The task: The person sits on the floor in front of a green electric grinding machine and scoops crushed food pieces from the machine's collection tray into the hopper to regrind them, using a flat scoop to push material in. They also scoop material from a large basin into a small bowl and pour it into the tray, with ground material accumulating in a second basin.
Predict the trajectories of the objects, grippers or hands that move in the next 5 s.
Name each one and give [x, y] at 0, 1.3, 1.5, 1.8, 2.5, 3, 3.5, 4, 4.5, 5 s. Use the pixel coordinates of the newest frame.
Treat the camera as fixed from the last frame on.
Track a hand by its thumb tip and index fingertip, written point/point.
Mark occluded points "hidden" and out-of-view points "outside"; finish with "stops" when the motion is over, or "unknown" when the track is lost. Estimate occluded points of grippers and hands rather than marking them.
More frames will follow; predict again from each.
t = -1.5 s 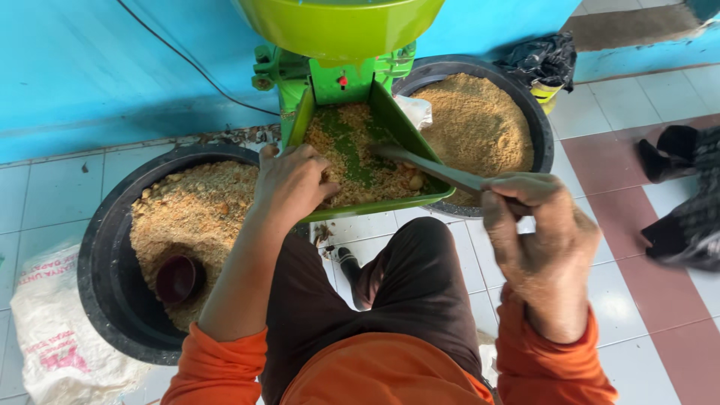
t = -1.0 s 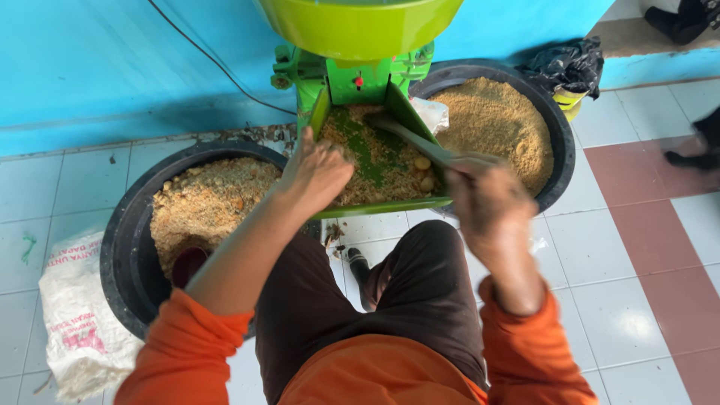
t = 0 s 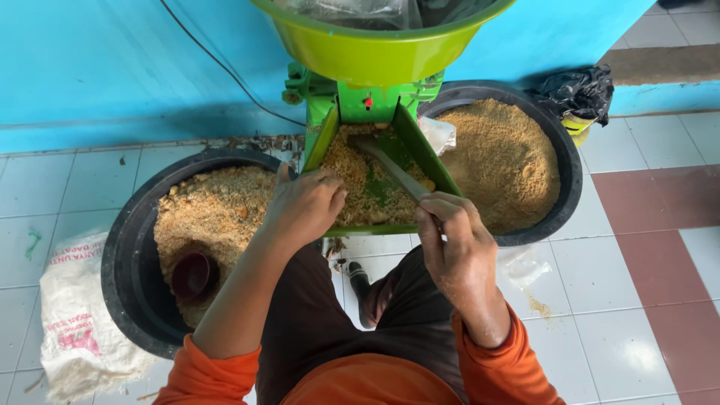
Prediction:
long flat wooden spatula: [402, 177] [393, 177] [393, 165] [393, 166] [396, 191] [383, 165] [416, 205] [393, 194] [391, 175] [389, 161]
left hand: [343, 191]/[338, 186] [351, 198]/[344, 194] [349, 195]/[345, 192] [348, 196]/[345, 195] [347, 197]/[348, 193] [338, 191]/[338, 188] [330, 177]/[331, 177] [326, 182]/[335, 175] [332, 186]/[334, 182] [338, 189]/[338, 180]
right hand: [415, 204]/[425, 197] [405, 205]/[417, 199] [405, 201]/[413, 196] [404, 198]/[411, 191] [419, 223]/[427, 217] [396, 200]/[400, 195] [473, 235]/[485, 226] [421, 223]/[432, 217] [409, 207]/[420, 204] [408, 192]/[416, 188]

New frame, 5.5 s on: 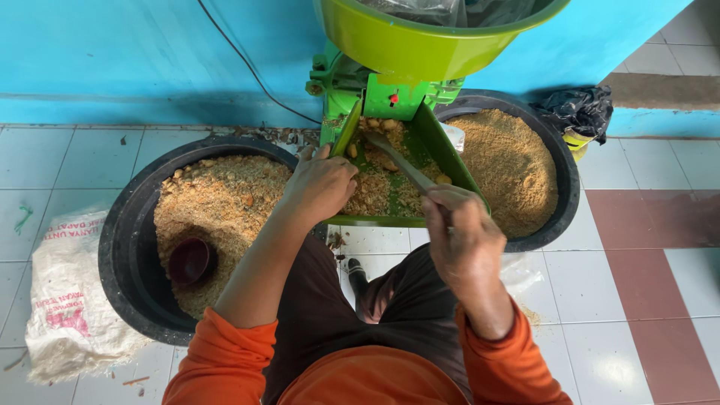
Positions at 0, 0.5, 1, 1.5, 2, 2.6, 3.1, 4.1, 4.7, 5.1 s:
long flat wooden spatula: [413, 172] [413, 158] [438, 166] [429, 157] [414, 162] [525, 161] [591, 202] [501, 189] [442, 168] [443, 171]
left hand: [350, 182]/[350, 172] [361, 189]/[355, 174] [356, 192]/[349, 180] [354, 182]/[351, 174] [354, 183]/[350, 172] [392, 213]/[417, 203] [387, 176]/[411, 168] [353, 172]/[355, 169] [367, 182]/[359, 183] [371, 183]/[363, 186]
right hand: [420, 195]/[433, 193] [430, 191]/[436, 187] [469, 199]/[479, 196] [438, 187]/[449, 181] [428, 198]/[437, 191] [646, 208]/[655, 205] outside [558, 222]/[569, 213] [457, 192]/[467, 189] [478, 203]/[490, 202]

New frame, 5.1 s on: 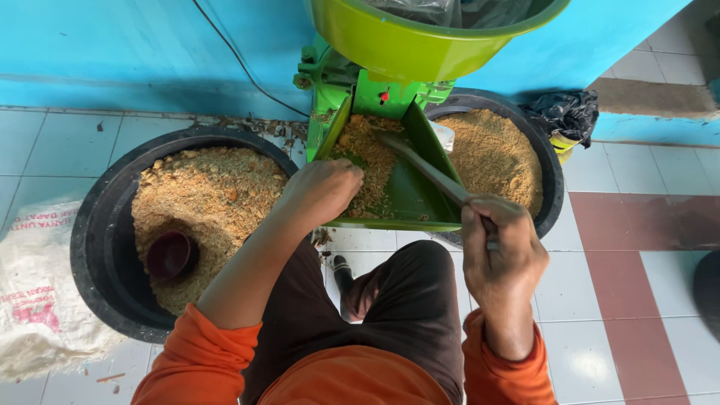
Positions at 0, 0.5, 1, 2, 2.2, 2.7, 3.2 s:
long flat wooden spatula: [432, 173] [393, 158] [388, 162] [426, 171] [417, 159] [446, 203] [394, 227]
left hand: [359, 182]/[351, 184] [359, 182]/[351, 187] [359, 184]/[348, 186] [360, 188]/[354, 188] [352, 176]/[358, 171] [342, 154]/[351, 134] [305, 125]/[308, 101]
right hand: [466, 208]/[478, 207] [409, 194]/[418, 192] [398, 209]/[406, 204] [444, 200]/[454, 194] [434, 189]/[441, 180] [499, 233]/[505, 218] [454, 250]/[470, 232]

